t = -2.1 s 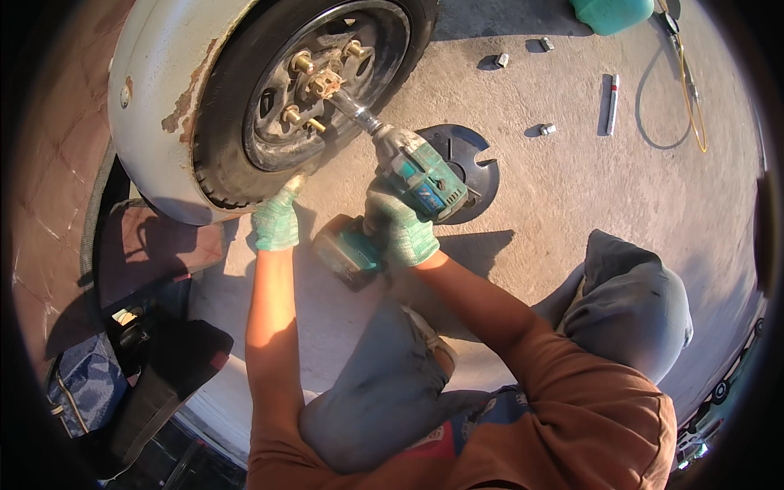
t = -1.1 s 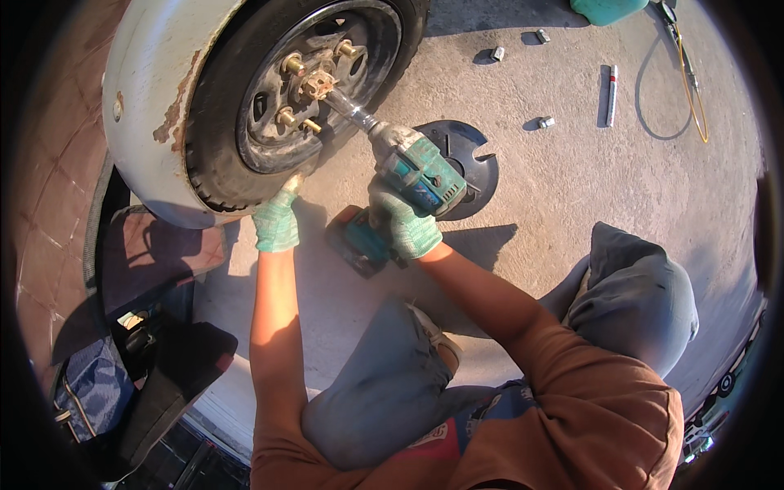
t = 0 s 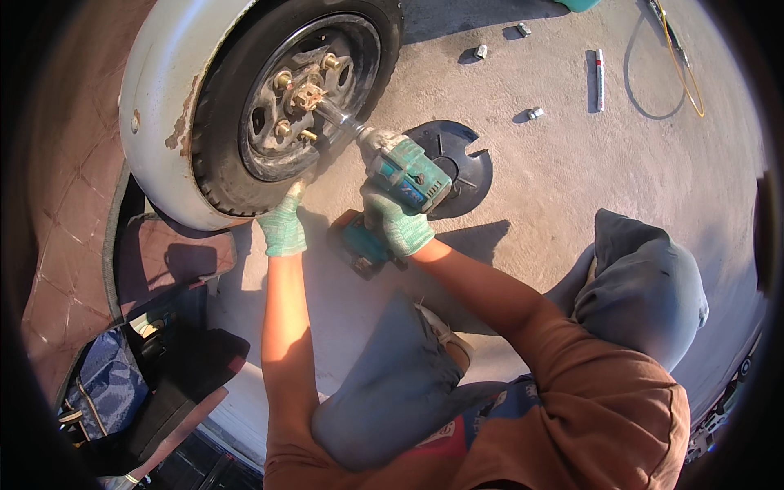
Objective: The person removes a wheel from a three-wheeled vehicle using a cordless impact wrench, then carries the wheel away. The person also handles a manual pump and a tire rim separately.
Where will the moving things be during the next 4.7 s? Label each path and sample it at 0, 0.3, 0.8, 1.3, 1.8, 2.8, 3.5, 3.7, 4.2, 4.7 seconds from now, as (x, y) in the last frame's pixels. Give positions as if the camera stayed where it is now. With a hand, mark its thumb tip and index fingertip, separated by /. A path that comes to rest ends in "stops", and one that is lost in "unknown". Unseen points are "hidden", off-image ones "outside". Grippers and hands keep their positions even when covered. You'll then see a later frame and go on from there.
teal cordless impact wrench: (403, 179) (405, 179) (490, 216) (516, 222) (541, 223) (541, 242) stops
wheel with black tire and steel rim: (304, 99) (304, 99) (304, 99) (304, 99) (304, 99) (309, 97) (310, 96) (310, 102) (317, 99) (326, 104)
left hand: (300, 181)/(276, 169) (299, 182)/(276, 169) (379, 164)/(388, 161) (500, 139)/(509, 151) (482, 165)/(478, 163) (309, 176)/(294, 164) (312, 183)/(295, 168) (310, 185)/(291, 166) (311, 182)/(298, 166) (325, 177)/(298, 161)
right hand: (371, 195)/(371, 207) (367, 196)/(369, 195) (451, 208)/(447, 215) (474, 216)/(477, 206) (522, 219)/(516, 225) outside outside outside outside outside

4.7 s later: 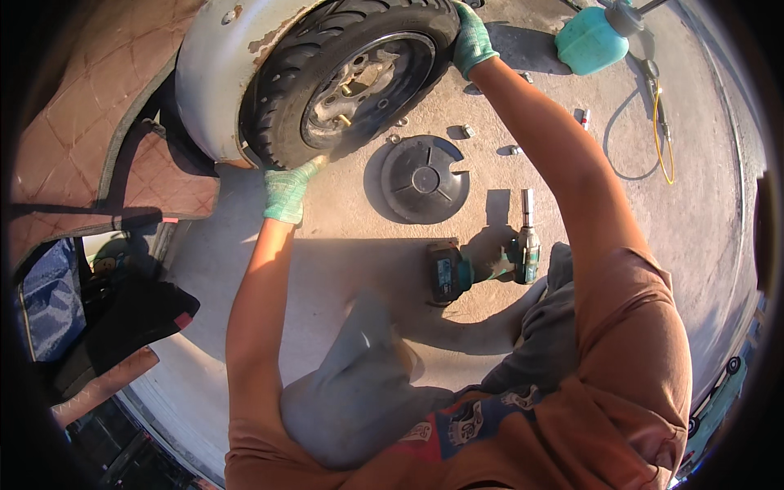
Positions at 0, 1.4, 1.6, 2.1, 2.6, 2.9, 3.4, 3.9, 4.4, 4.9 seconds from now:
wheel with black tire and steel rim: (355, 86) (349, 84) (348, 86) (344, 92) (345, 88) (344, 89) (377, 129) (446, 179) (614, 262) hidden
left hand: (320, 157)/(299, 136) (316, 165)/(279, 141) (306, 163)/(272, 143) (265, 169)/(277, 146) (307, 150)/(303, 126) (293, 140)/(302, 126) (281, 133)/(309, 123) (325, 158)/(345, 156) (443, 248)/(432, 218) unknown
right hand: outside (446, 7)/(424, 7) (445, 19)/(427, 18) (449, 25)/(426, 22) (442, 31)/(424, 25) (447, 31)/(431, 24) (462, 51)/(446, 45) (491, 92)/(476, 87) (659, 176)/(633, 152) unknown

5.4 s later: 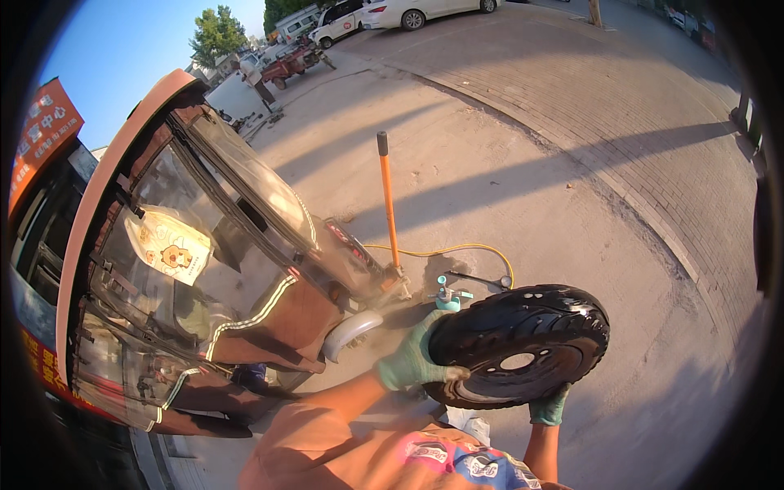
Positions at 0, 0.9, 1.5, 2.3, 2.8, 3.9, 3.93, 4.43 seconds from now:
wheel with black tire and steel rim: (517, 348) (618, 161) (550, 99) (470, 84) (415, 79) (273, 127) (270, 129) (219, 167)
left hand: (465, 375)/(462, 312) (599, 155)/(576, 146) (496, 128)/(508, 129) (442, 128)/(437, 131) (406, 113)/(395, 115) (277, 150)/(271, 156) (272, 151)/(267, 157) (226, 178)/(224, 185)
right hand: (569, 384)/(553, 356) (663, 176)/(649, 173) (582, 82)/(573, 77) (489, 53)/(474, 44) (425, 51)/(412, 43) (277, 106)/(268, 103) (273, 109)/(264, 105) (222, 147)/(214, 148)

